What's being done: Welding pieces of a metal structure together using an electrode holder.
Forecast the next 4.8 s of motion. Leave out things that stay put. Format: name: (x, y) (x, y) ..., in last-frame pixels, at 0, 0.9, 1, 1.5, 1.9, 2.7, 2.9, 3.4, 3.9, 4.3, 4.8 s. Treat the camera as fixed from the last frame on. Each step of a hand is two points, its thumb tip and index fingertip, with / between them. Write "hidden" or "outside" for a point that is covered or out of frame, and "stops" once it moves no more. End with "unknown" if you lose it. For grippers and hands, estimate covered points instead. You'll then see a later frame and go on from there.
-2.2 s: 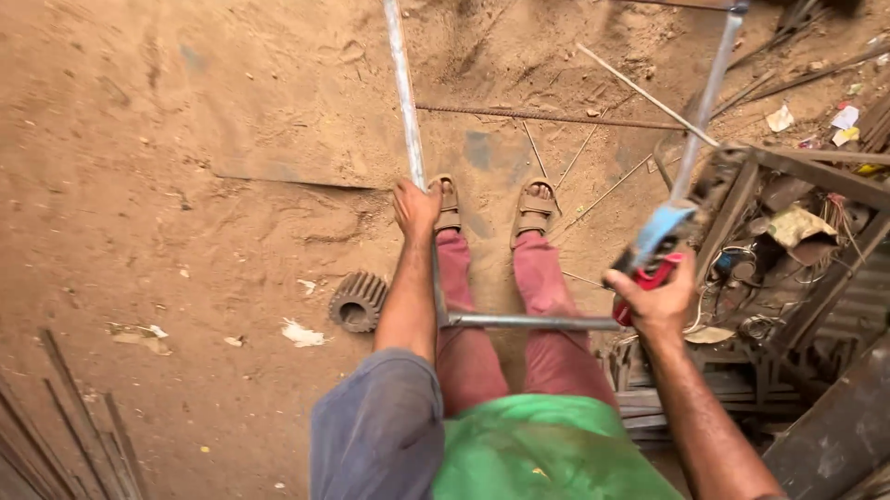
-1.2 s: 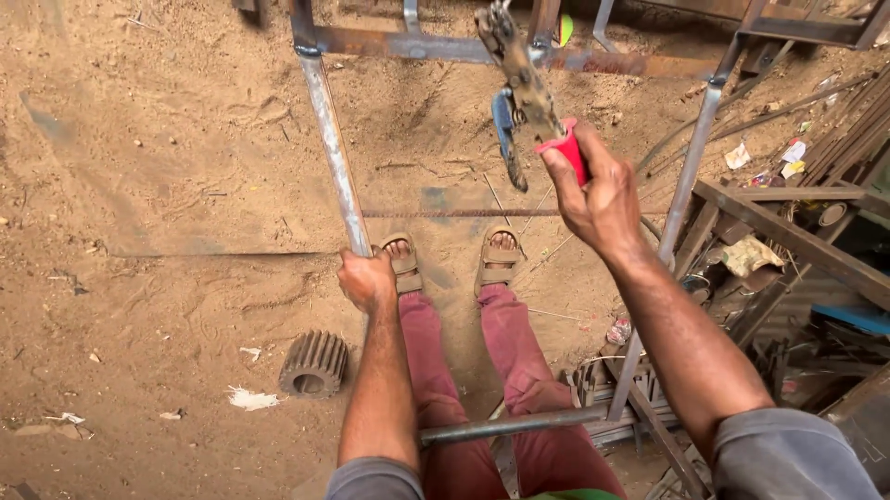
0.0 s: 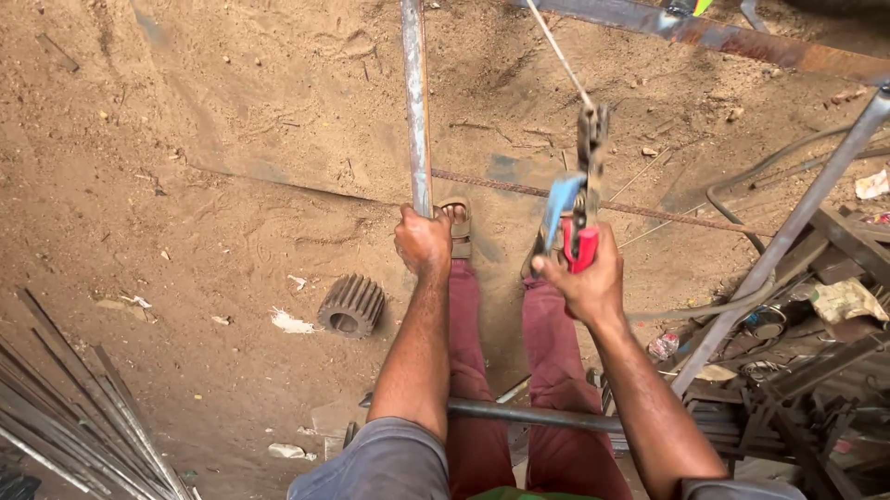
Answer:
red and blue electrode holder with welding rod: (584, 197) (652, 150) (652, 150) (648, 155) (648, 156) (646, 156) (645, 157) (646, 157) (645, 157) (646, 158) (658, 174)
left hand: (433, 214)/(406, 207) (433, 216)/(406, 210) (432, 215)/(406, 210) (432, 215)/(412, 212) (434, 215)/(414, 214) (433, 213)/(419, 216) (431, 214)/(414, 215) (432, 213)/(418, 217) (432, 212)/(415, 216) (434, 212)/(417, 217) (447, 217)/(421, 225)
right hand: (534, 259)/(572, 234) (653, 214)/(666, 182) (652, 215)/(662, 182) (649, 219)/(654, 190) (649, 221)/(656, 191) (647, 222)/(652, 192) (647, 223)/(654, 191) (646, 225)/(655, 192) (644, 224)/(648, 195) (644, 223)/(655, 188) (645, 255)/(678, 220)

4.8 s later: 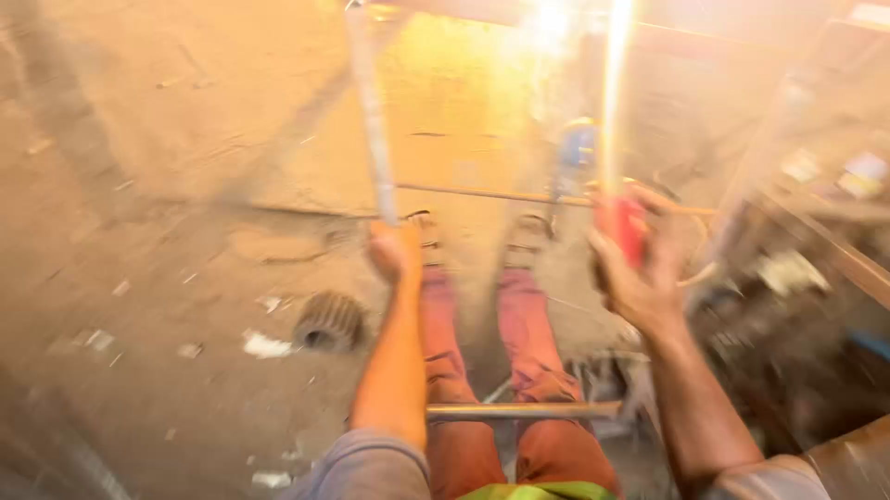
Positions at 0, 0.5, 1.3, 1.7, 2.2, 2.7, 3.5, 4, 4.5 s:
red and blue electrode holder with welding rod: (605, 167) (559, 205) (536, 192) (535, 191) (537, 193) (534, 191) (532, 192) stops
left hand: (414, 224)/(389, 234) (399, 223)/(369, 221) (397, 222)/(372, 224) (396, 233)/(380, 227) (404, 231)/(387, 230) (399, 227)/(375, 224) (404, 229)/(385, 229) (399, 226)/(386, 229) (396, 230)/(385, 230)
right hand: (602, 243)/(628, 208) (568, 260)/(552, 243) (539, 243)/(536, 220) (537, 244)/(534, 222) (540, 244)/(536, 224) (537, 242)/(536, 216) stops

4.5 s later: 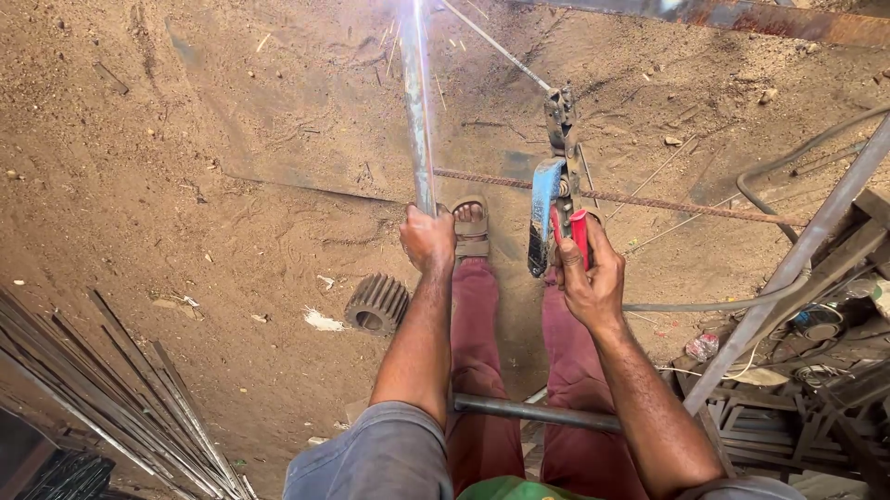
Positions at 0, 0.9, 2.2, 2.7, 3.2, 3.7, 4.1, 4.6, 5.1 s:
red and blue electrode holder with welding rod: (562, 186) (560, 187) (811, 253) (818, 242) (818, 240) (854, 294) (806, 270) (819, 255) (820, 255)
left hand: (435, 218)/(425, 217) (437, 218)/(412, 209) (419, 210)/(408, 214) stops
right hand: (563, 240)/(567, 215) (561, 239)/(567, 214) (793, 305)/(822, 290) (800, 294)/(819, 278) (800, 294)/(821, 278) (842, 307)/(802, 298) (804, 318)/(829, 301) (804, 299)/(833, 285) (806, 299)/(836, 284)

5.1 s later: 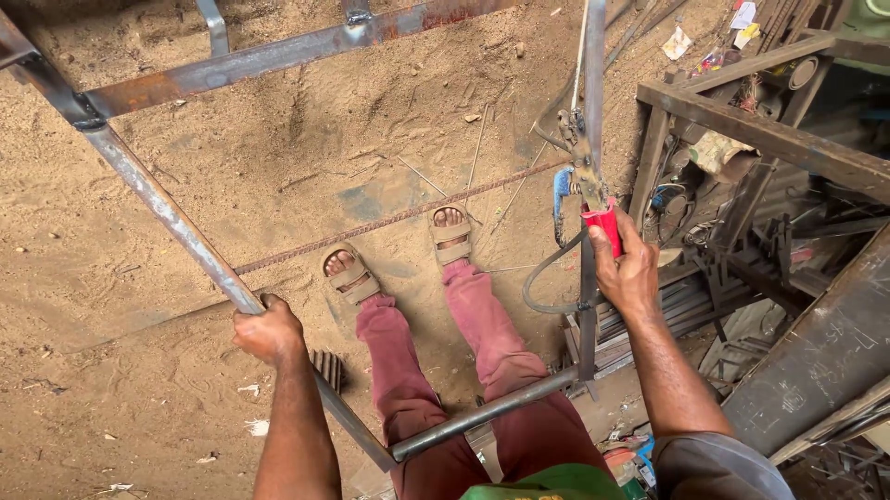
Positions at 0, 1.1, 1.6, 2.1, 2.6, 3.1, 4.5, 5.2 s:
red and blue electrode holder with welding rod: (587, 185) (587, 185) (587, 186) (586, 185) (585, 187) (585, 187) (585, 181) (465, 176)
right hand: (593, 226)/(611, 201) (592, 227)/(611, 199) (589, 228)/(609, 200) (590, 229)/(610, 202) (591, 229)/(610, 200) (592, 227)/(609, 202) (592, 225)/(609, 204) (482, 252)/(507, 205)

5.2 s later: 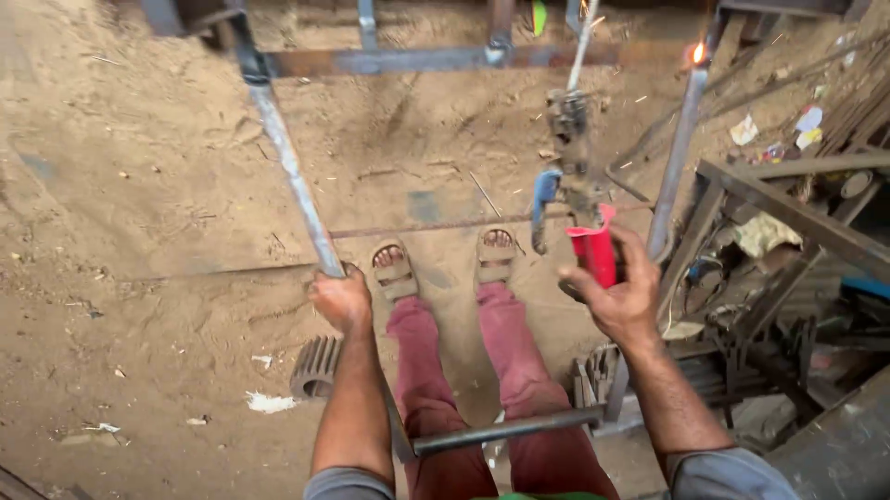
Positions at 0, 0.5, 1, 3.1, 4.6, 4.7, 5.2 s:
red and blue electrode holder with welding rod: (577, 192) (531, 255) (585, 289) hidden (417, 87) (405, 18) outside
left hand: (350, 267)/(325, 275) (352, 259)/(337, 271) (350, 263)/(331, 268) outside outside outside outside
right hand: (576, 261)/(608, 225) (532, 316)/(550, 280) (601, 356)/(559, 313) unknown

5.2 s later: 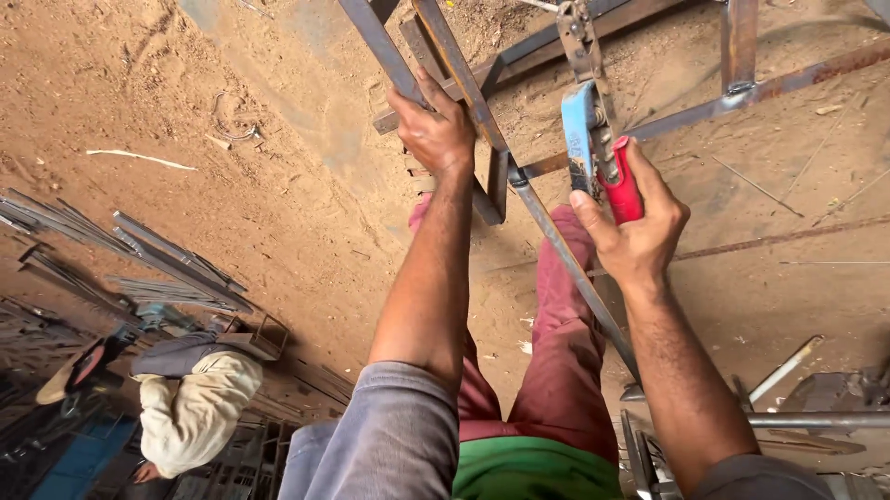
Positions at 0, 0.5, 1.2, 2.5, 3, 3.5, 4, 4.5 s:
left hand: (421, 72)/(390, 81) (419, 69)/(399, 79) (430, 78)/(411, 93) (423, 66)/(402, 82) stops
right hand: (579, 192)/(633, 144) (583, 184)/(638, 135) (579, 194)/(634, 141) (577, 193)/(635, 143) (579, 190)/(635, 143) (582, 187)/(634, 141) (583, 185)/(635, 140) (601, 173)/(630, 135)

